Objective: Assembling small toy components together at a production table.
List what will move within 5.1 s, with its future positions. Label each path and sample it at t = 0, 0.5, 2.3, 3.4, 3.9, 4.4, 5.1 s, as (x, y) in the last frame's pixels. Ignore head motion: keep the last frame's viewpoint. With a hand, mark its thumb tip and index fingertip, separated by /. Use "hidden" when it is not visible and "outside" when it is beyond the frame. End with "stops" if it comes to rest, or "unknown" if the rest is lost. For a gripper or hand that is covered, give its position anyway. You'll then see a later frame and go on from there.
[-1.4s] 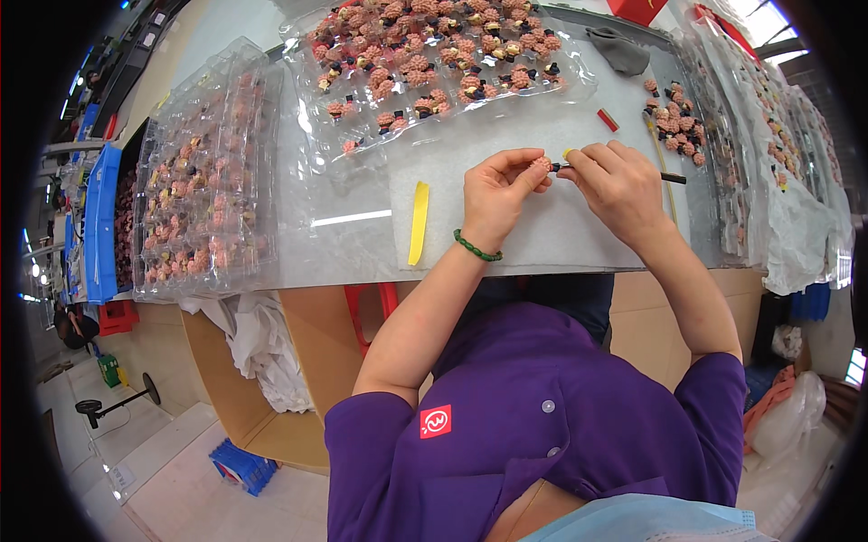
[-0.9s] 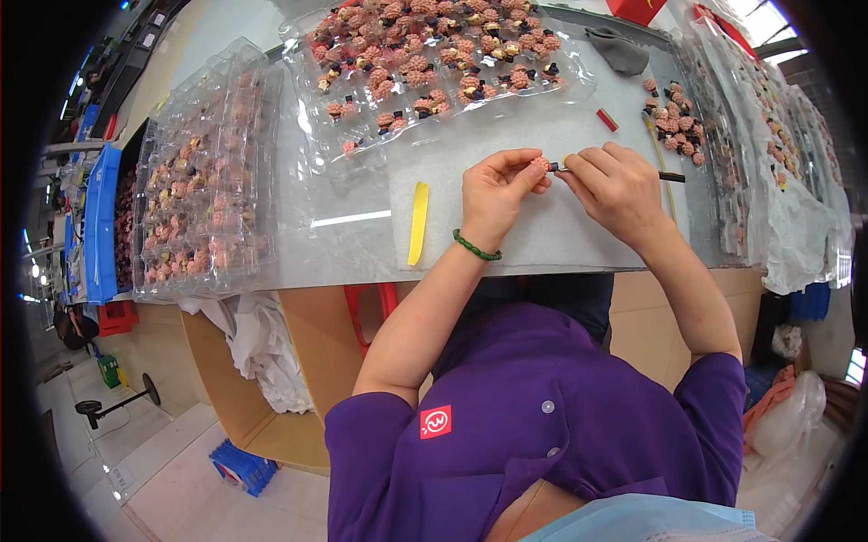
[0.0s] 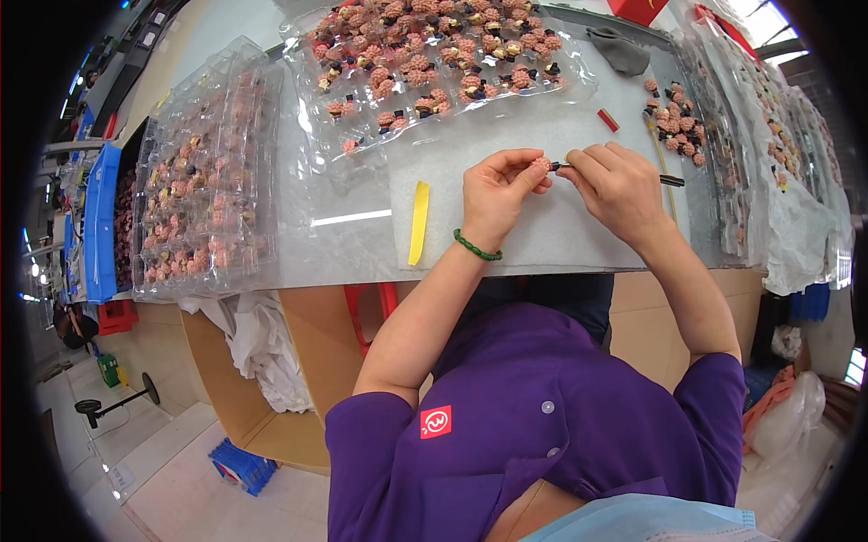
black-handled craft knife: (667, 178) (666, 181) (667, 180) hidden (669, 177) (666, 200) (649, 210)

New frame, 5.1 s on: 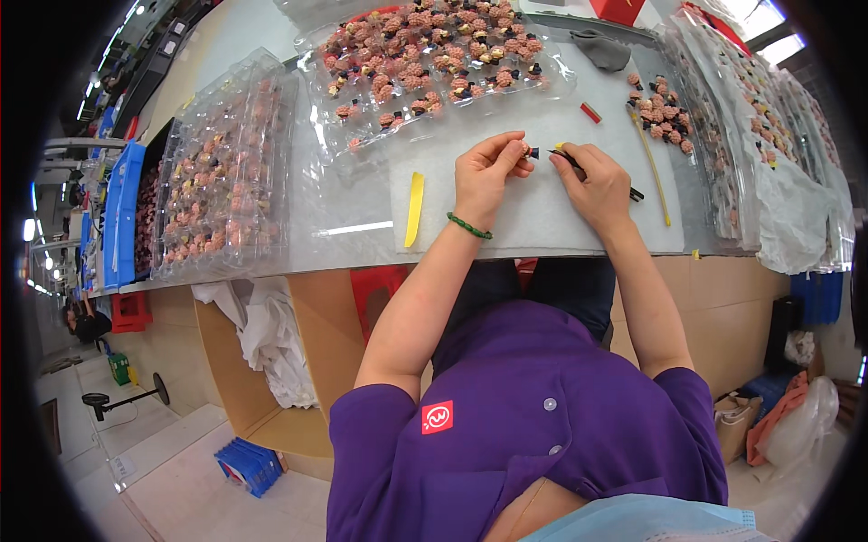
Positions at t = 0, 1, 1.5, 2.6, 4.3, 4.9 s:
black-handled craft knife: (635, 194) (632, 193) (641, 185) (634, 175) stops
left hand: (516, 144)/(521, 133) (515, 151)/(516, 141) (517, 158)/(517, 145) (519, 162)/(519, 147) (523, 164)/(518, 148) unknown

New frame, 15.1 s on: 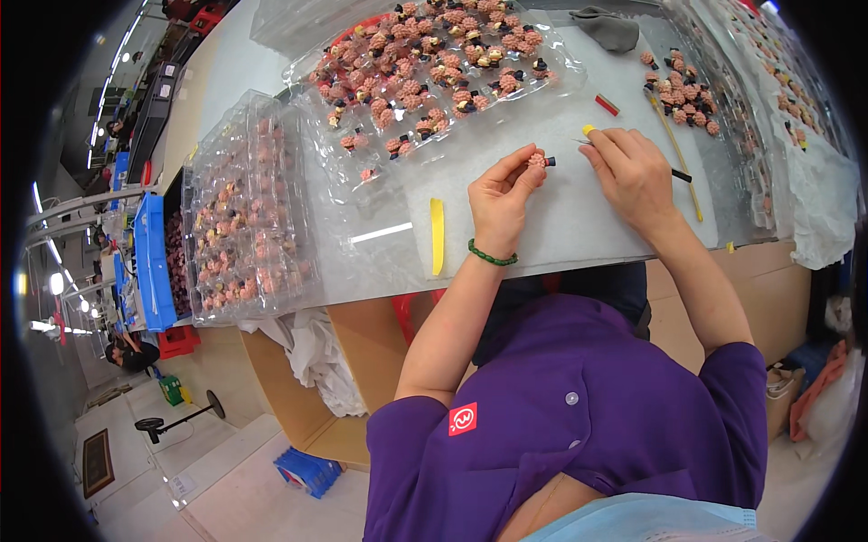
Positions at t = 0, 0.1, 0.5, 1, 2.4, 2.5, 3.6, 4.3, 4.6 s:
right hand: (586, 153)/(594, 137) (596, 151)/(600, 135) (597, 158)/(599, 142) (571, 169)/(575, 153) stops

